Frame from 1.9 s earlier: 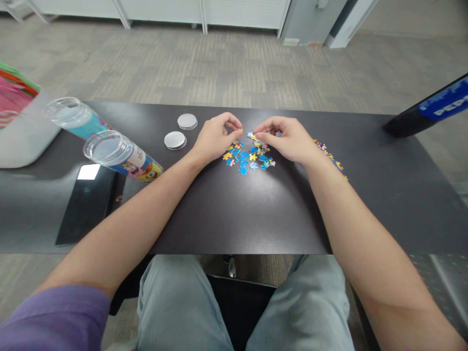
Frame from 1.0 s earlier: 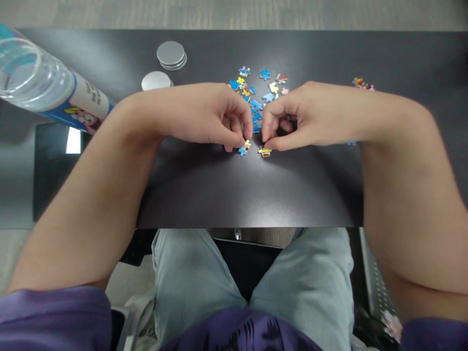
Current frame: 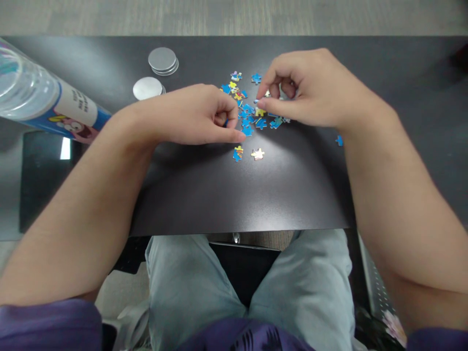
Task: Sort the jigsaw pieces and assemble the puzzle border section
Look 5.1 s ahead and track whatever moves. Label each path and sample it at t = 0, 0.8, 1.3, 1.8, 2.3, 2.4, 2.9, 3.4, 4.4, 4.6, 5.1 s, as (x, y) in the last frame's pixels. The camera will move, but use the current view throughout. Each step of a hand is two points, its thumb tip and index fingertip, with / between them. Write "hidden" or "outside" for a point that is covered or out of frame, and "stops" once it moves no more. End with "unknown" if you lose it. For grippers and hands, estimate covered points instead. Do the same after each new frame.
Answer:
blue and yellow jigsaw piece: (238, 153) (239, 150) (241, 151) (237, 147) (232, 118) stops
yellow and white jigsaw piece: hidden hidden hidden hidden hidden hidden hidden (230, 81) (233, 82) (238, 100) (251, 153)
left hand: (248, 141)/(225, 136) (239, 162)/(233, 142) (234, 155)/(243, 152) (240, 148)/(237, 145) (229, 115)/(234, 116) (226, 105)/(233, 105) (233, 90)/(231, 86) (227, 90)/(225, 79) (230, 89)/(235, 75) (242, 110)/(245, 105) (259, 154)/(254, 152)
right hand: (262, 109)/(265, 105) (274, 79)/(272, 79) (271, 83)/(269, 80) (270, 85)/(269, 83) (267, 85)/(270, 83) (267, 84)/(270, 82) (266, 86)/(268, 84) (266, 85)/(268, 84) (263, 83)/(267, 84) (259, 84)/(269, 84) (269, 89)/(270, 81)

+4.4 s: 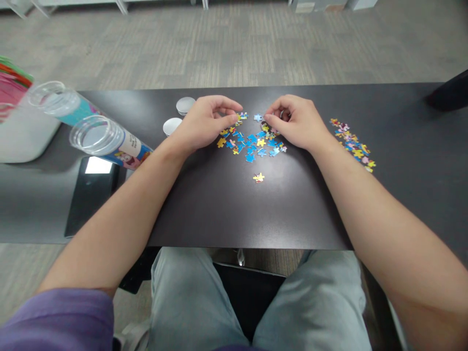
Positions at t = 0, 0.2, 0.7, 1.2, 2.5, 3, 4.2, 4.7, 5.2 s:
yellow and white jigsaw piece: (238, 119) (242, 133) (252, 177) (252, 179) (252, 178) (252, 180) (251, 184) stops
left hand: (236, 125)/(240, 114) (245, 141)/(247, 138) (258, 178)/(255, 175) (252, 175)/(251, 176) (254, 186)/(247, 175) (253, 184)/(247, 179) (234, 123)/(231, 126) (229, 125)/(231, 124) (245, 130)/(241, 122)
right hand: (263, 119)/(266, 120) (259, 120)/(267, 120) (268, 124)/(268, 119) (269, 121)/(268, 119) (267, 124)/(268, 120) (268, 123)/(268, 120) (267, 114)/(265, 117) (263, 132)/(263, 125) (254, 124)/(263, 114)

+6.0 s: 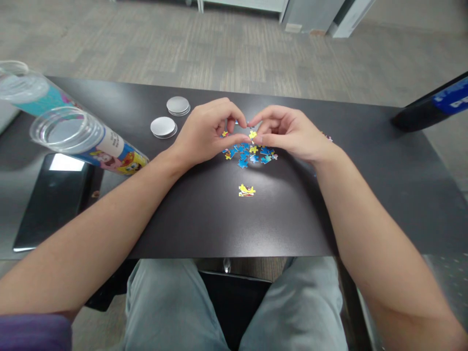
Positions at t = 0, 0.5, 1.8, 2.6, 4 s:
yellow edge jigsaw piece: (253, 135) (255, 171) (256, 191) stops
left hand: (247, 139)/(239, 131) (243, 120)/(233, 126) (240, 118)/(236, 123) (240, 119)/(236, 121) (225, 120)/(226, 120)
right hand: (244, 146)/(253, 132) (248, 178)/(257, 167) (252, 195)/(260, 183) (248, 199)/(259, 181) (269, 135)/(271, 131)

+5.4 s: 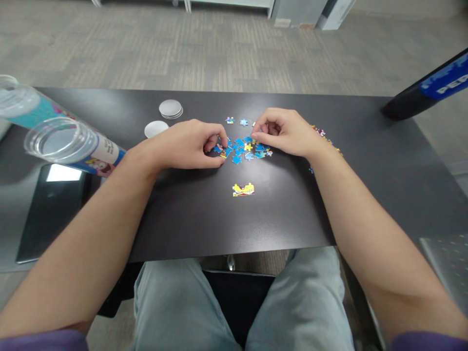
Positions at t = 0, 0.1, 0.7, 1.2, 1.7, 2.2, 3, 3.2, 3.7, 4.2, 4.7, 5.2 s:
blue and yellow jigsaw piece: (223, 155) (223, 154) hidden hidden hidden hidden hidden hidden (242, 145) (245, 139) (248, 163) (249, 173)
mostly yellow jigsaw piece: (249, 147) (249, 147) (251, 147) (251, 140) (253, 148) (249, 168) (248, 184) stops
left hand: (219, 159)/(221, 151) (220, 159)/(222, 152) (227, 159)/(226, 151) (232, 155)/(233, 150) (235, 143)/(232, 142) (238, 141)/(233, 139) (239, 146)/(235, 144) (238, 145)/(236, 145) (255, 152)/(240, 140) (267, 150)/(242, 140) (247, 120)/(229, 129) (241, 123)/(230, 131)
right hand: (248, 142)/(255, 139) (245, 147)/(254, 142) (247, 156)/(257, 147) (244, 153)/(247, 140) (247, 155)/(248, 142) (243, 178)/(251, 164) (244, 190)/(245, 175) (244, 193)/(246, 173) (233, 158)/(249, 152) (238, 157)/(248, 135) (246, 169)/(247, 159) (247, 178)/(249, 172)

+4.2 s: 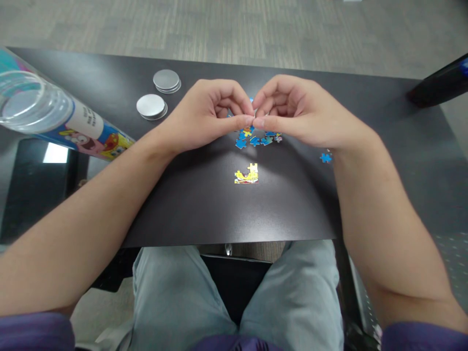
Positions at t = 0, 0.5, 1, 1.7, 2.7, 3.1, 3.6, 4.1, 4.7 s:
blue and yellow jigsaw piece: (254, 117) (254, 147) (255, 158) (253, 159) (253, 160) (255, 167) stops
yellow and white jigsaw piece: (239, 176) (239, 176) (239, 176) (239, 176) (241, 188) (242, 193) (242, 187) stops
yellow edge jigsaw piece: (254, 177) (254, 177) (254, 177) (254, 177) (256, 187) stops
left hand: (279, 129)/(248, 120) (257, 93)/(234, 106) (249, 99)/(235, 109) (245, 103)/(232, 113) (256, 181)/(265, 138) (262, 180)/(269, 143) (226, 101)/(221, 96) (220, 132)/(204, 122) (222, 106)/(217, 107)
right hand: (244, 138)/(257, 112) (252, 154)/(253, 142) (252, 164)/(254, 158) (251, 160)/(255, 151) (269, 109)/(270, 102) (265, 109)/(267, 105) (268, 136)/(282, 123) (268, 139)/(281, 127) (264, 113)/(264, 107)

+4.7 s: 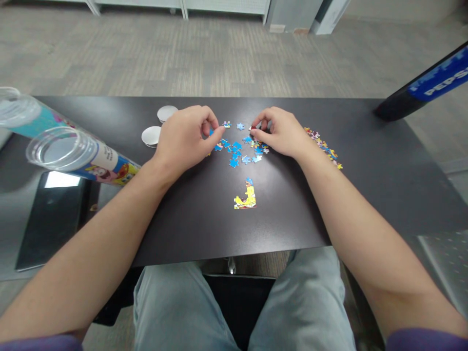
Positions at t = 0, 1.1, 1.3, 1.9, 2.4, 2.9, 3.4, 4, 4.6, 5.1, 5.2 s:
left hand: (216, 132)/(212, 134) (212, 122)/(211, 124) (214, 124)/(211, 126) (211, 126)/(209, 128) (208, 130)/(211, 132) (211, 130)/(213, 134) (207, 130)/(208, 132) (213, 134)/(212, 134) (219, 137)/(218, 137) (249, 204)/(259, 156) (251, 203)/(260, 157)

